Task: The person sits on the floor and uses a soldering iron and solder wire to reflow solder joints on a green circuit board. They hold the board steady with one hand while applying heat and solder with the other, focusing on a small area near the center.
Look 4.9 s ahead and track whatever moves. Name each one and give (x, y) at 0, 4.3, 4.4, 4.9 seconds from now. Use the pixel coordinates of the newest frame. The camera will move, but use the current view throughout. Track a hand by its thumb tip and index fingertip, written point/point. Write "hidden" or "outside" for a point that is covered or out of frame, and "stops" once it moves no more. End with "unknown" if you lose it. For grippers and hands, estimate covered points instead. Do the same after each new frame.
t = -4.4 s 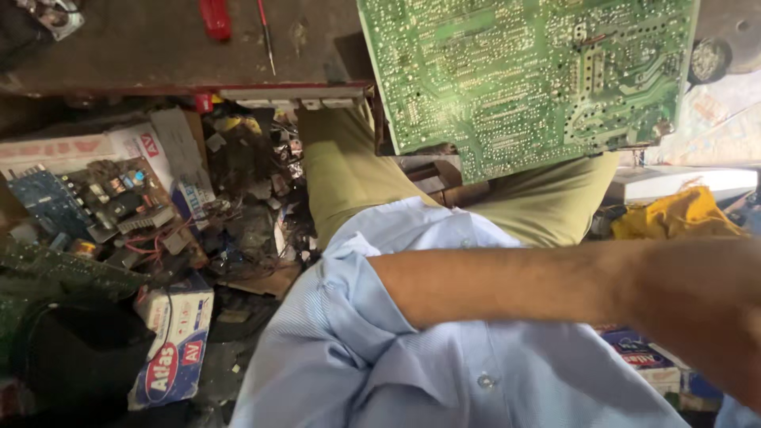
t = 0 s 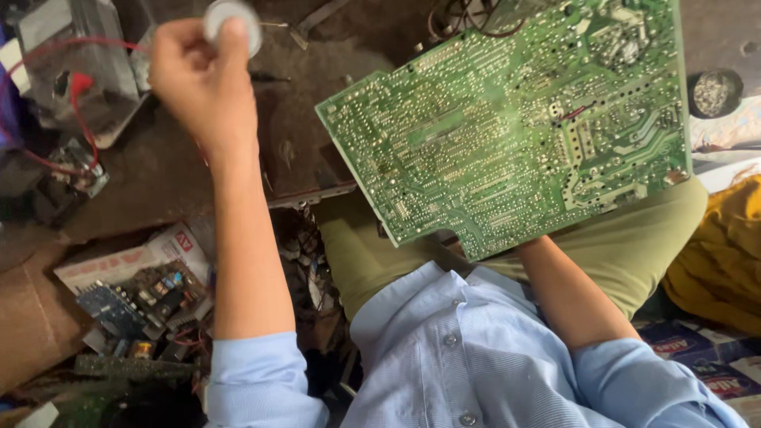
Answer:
green circuit board: (511, 128) (495, 144) stops
white solder wire spool: (232, 26) (734, 82) (577, 122) (329, 128)
yellow soldering iron: hidden outside outside (699, 231)
left hand: outside (726, 73)/(713, 57) (567, 128)/(574, 108) (333, 101)/(326, 92)
right hand: (462, 163)/(456, 157) outside outside (605, 224)/(642, 231)

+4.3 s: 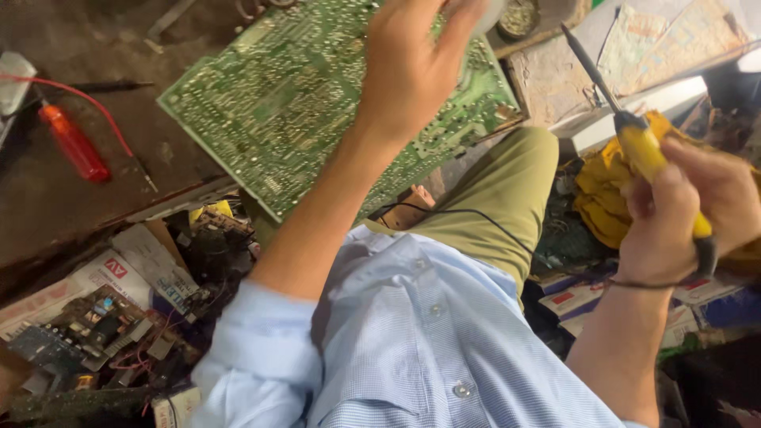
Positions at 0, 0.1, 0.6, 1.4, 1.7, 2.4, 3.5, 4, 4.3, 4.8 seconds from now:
green circuit board: (333, 101) (333, 101) (333, 101) (359, 116) (352, 111) (348, 126) (283, 143) stops
white solder wire spool: (485, 12) (381, 71) (179, 120) (228, 192) (271, 206) (272, 227) (236, 187) (366, 134) (363, 134) (357, 111)
yellow soldering iron: (640, 143) (635, 156) (532, 151) (563, 42) (555, 30) (564, 42) (577, 176) (564, 166) (550, 175) (534, 181)
left hand: (475, 5)/outside (376, 78)/(374, 60) (170, 93)/(166, 88) (222, 186)/(217, 180) (267, 206)/(265, 202) (269, 226)/(273, 225) (231, 182)/(228, 176) (362, 126)/(358, 103) (387, 153)/(352, 101) (387, 134)/(343, 85)
right hand: (678, 163)/(668, 159) (662, 199)/(662, 169) (467, 165)/(495, 163) (502, 81)/(522, 75) (498, 80)/(521, 70) (514, 79)/(535, 72) (522, 261)/(543, 226) (563, 250)/(586, 181) (566, 233)/(581, 189) (558, 239)/(551, 185)

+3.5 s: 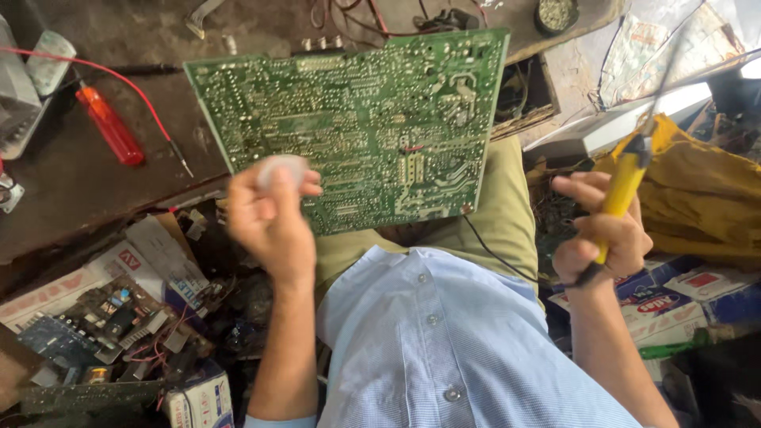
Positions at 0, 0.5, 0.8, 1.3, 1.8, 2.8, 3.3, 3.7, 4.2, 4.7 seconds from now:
white solder wire spool: (283, 175) (414, 127) (411, 126) (407, 104) (398, 103) (406, 130) (409, 107) stops
yellow soldering iron: (629, 169) (613, 160) (592, 170) (582, 173) (564, 178) (543, 200) (519, 194) (505, 190) (498, 186) (497, 183)
left hand: (279, 170)/(275, 164) (412, 118)/(406, 96) (433, 145)/(400, 94) (434, 126)/(396, 77) (381, 98)/(394, 87) (426, 147)/(393, 98) (424, 139)/(410, 83) (427, 139)/(410, 84) stops
right hand: (574, 249)/(588, 218) (615, 238)/(632, 175) (611, 225)/(620, 184) (610, 229)/(597, 179) (595, 233)/(573, 184) (541, 227)/(549, 216) (521, 209)/(538, 193) (511, 204)/(526, 191) (506, 200)/(518, 189) (505, 197)/(517, 184)

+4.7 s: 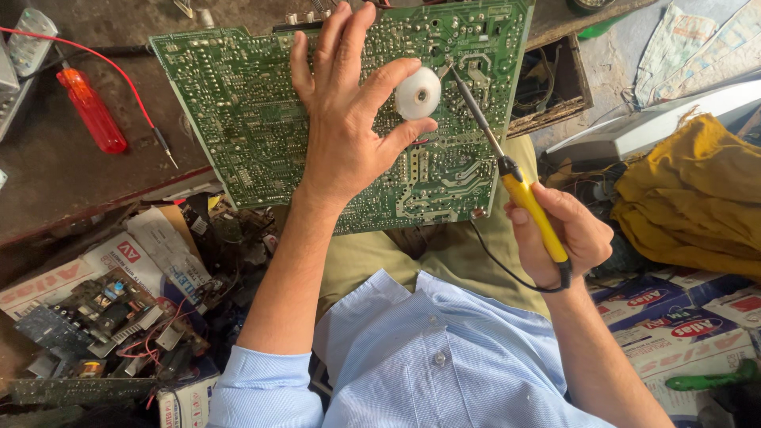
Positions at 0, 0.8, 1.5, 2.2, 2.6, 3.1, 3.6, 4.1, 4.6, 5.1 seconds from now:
yellow soldering iron: (515, 184) (522, 182) (547, 159) (559, 150) (557, 150) (559, 150) (559, 149) (559, 145) (564, 138) (553, 152)
right hand: (524, 201)/(538, 186) (529, 204)/(542, 184) (560, 176)/(563, 165) (574, 163)/(579, 152) (571, 164)/(576, 152) (568, 163)/(575, 151) (571, 162)/(577, 150) (572, 156)/(577, 149) (576, 149)/(588, 133) (564, 164)/(569, 160)

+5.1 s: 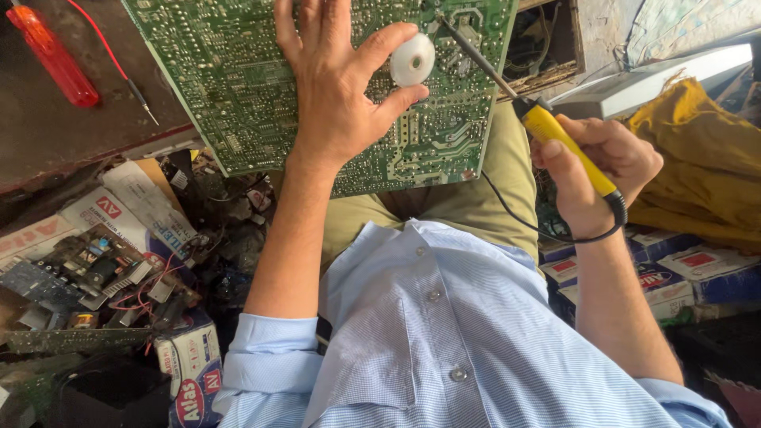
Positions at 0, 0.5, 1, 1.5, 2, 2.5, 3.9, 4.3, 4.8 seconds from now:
white solder wire spool: (413, 59) (416, 61) (416, 62) (414, 59) (394, 76) (178, 272) outside outside (425, 59)
yellow soldering iron: (541, 124) (547, 108) (556, 106) (557, 105) (609, 143) (680, 115) (660, 21) (714, 4) (617, 158)
left hand: (425, 94)/(407, 35) (427, 97)/(412, 40) (429, 96)/(414, 37) (422, 94)/(407, 35) (406, 110)/(377, 57) (196, 284)/(177, 270) outside outside (453, 85)/(414, 31)
right hand: (551, 136)/(555, 132) (554, 121)/(562, 104) (567, 117)/(572, 108) (568, 116)/(576, 110) (636, 163)/(633, 147) (693, 146)/(708, 127) (671, 32)/(673, 27) (733, 16)/(752, 2) (631, 185)/(633, 163)

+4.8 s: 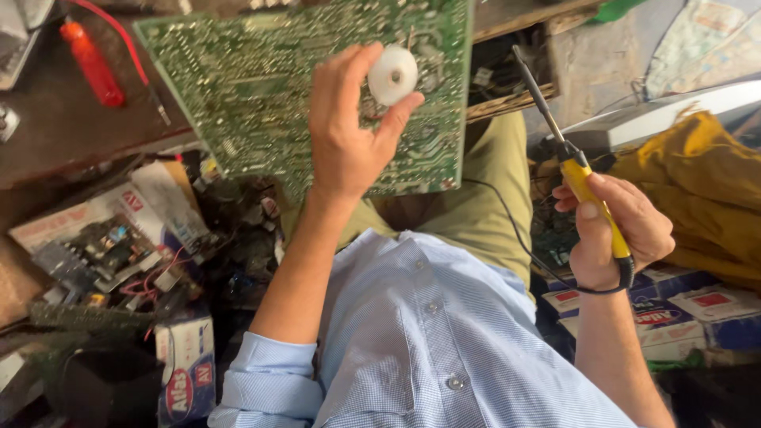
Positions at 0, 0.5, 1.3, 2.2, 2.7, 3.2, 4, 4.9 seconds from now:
green circuit board: (309, 97) (321, 108) (320, 104) (321, 105) (320, 102) (323, 106) (326, 104) (331, 99)
white solder wire spool: (392, 75) (372, 60) (373, 55) (368, 51) (368, 51) (371, 53) (364, 55) (358, 56)
yellow soldering iron: (577, 175) (507, 180) (471, 176) (458, 161) (450, 173) (435, 168) (419, 173) (403, 172)
left hand: (421, 100)/(378, 49) (384, 100)/(370, 36) (380, 98)/(374, 32) (378, 92)/(369, 28) (377, 90)/(369, 23) (380, 91)/(370, 27) (375, 95)/(365, 30) (371, 97)/(357, 29)
right hand: (588, 201)/(593, 180) (514, 209)/(515, 187) (474, 195)/(480, 178) (461, 177)/(462, 164) (453, 185)/(453, 177) (437, 185)/(436, 173) (416, 189)/(420, 180) (400, 191)/(406, 178)

